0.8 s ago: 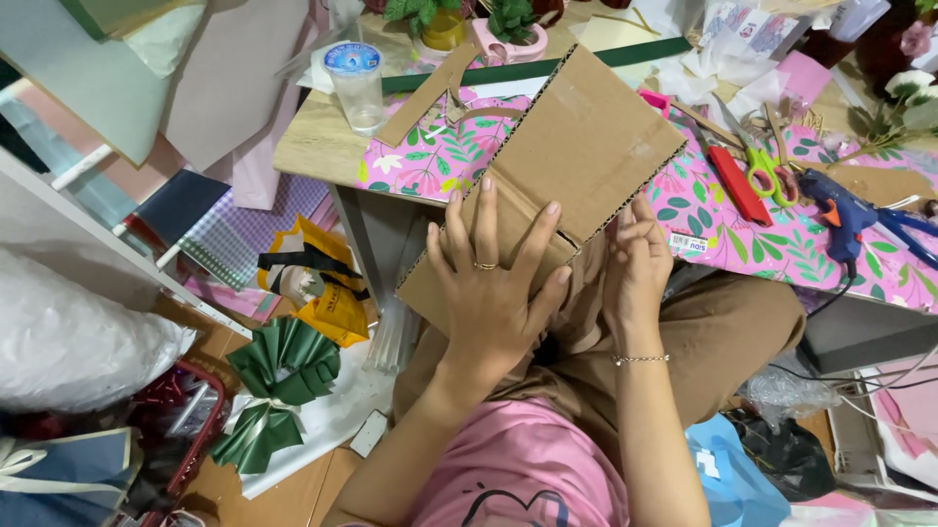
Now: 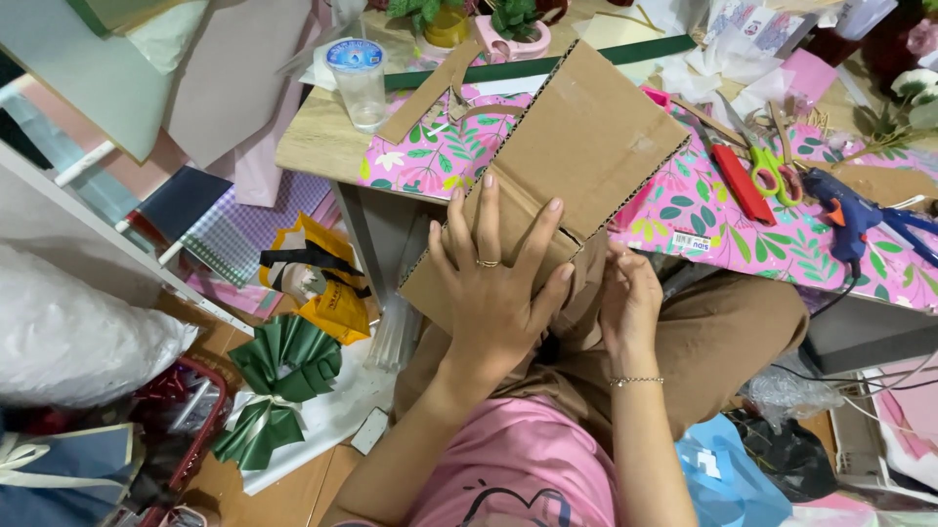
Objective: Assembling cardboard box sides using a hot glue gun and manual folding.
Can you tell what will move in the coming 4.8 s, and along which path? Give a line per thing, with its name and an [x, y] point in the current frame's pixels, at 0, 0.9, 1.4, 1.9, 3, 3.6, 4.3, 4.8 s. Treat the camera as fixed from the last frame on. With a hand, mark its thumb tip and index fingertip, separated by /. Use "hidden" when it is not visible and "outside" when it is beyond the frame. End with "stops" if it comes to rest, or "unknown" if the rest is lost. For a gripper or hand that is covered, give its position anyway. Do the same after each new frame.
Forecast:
brown cardboard box: [551, 187] [556, 190] [551, 195] [547, 193] [550, 193] [545, 190] [531, 179] [513, 175]
strip of clear tape: hidden hidden hidden [625, 291] [580, 249] [585, 258] [549, 234] [535, 227]
left hand: [573, 261]/[556, 201] [577, 262]/[562, 201] [576, 258]/[561, 201] [578, 261]/[547, 200] [574, 260]/[564, 206] [565, 259]/[548, 196] [537, 248]/[490, 160] [544, 202]/[487, 100]
right hand: [628, 260]/[623, 259] [633, 224]/[636, 230] [674, 215]/[673, 214] [652, 301]/[655, 313] [598, 262]/[602, 275] [610, 287]/[605, 232] [577, 256]/[578, 227] [555, 262]/[554, 232]

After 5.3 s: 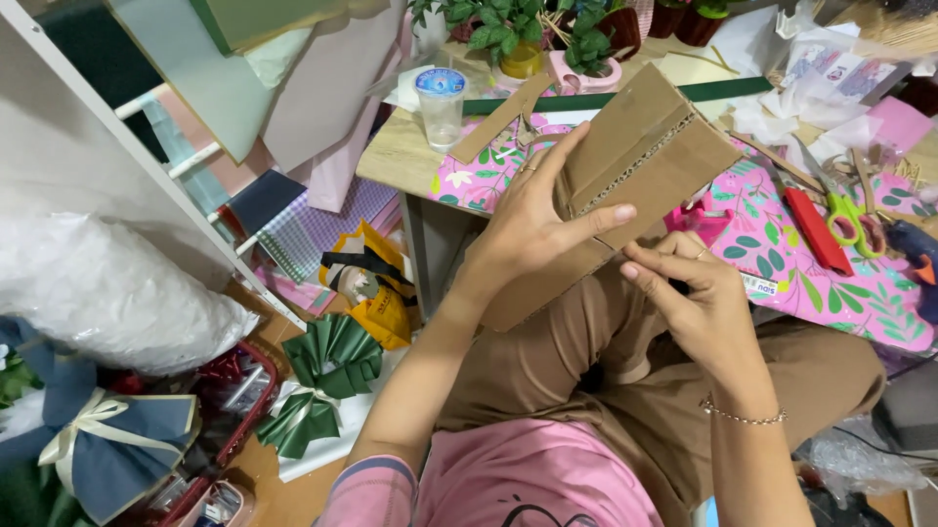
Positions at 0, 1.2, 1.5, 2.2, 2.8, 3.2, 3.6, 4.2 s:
brown cardboard box: [598, 196] [588, 242] [590, 242] [583, 248] [579, 252] [588, 269] [586, 285] [600, 279]
strip of clear tape: [607, 246] [599, 272] [604, 276] [602, 291] [602, 279] [586, 302] [577, 307] [596, 316]
left hand: [623, 218]/[587, 128] [598, 275]/[582, 248] [594, 266]/[580, 266] [580, 271]/[567, 258] [616, 290]/[583, 257] [588, 337]/[567, 254] [599, 348]/[559, 249] [598, 337]/[577, 243]
right hand: [628, 272]/[622, 245] [620, 287]/[627, 269] [626, 293]/[625, 281] [645, 328]/[645, 318] [626, 301]/[619, 287] [616, 322]/[615, 323] [601, 338]/[604, 338] [630, 364]/[660, 346]

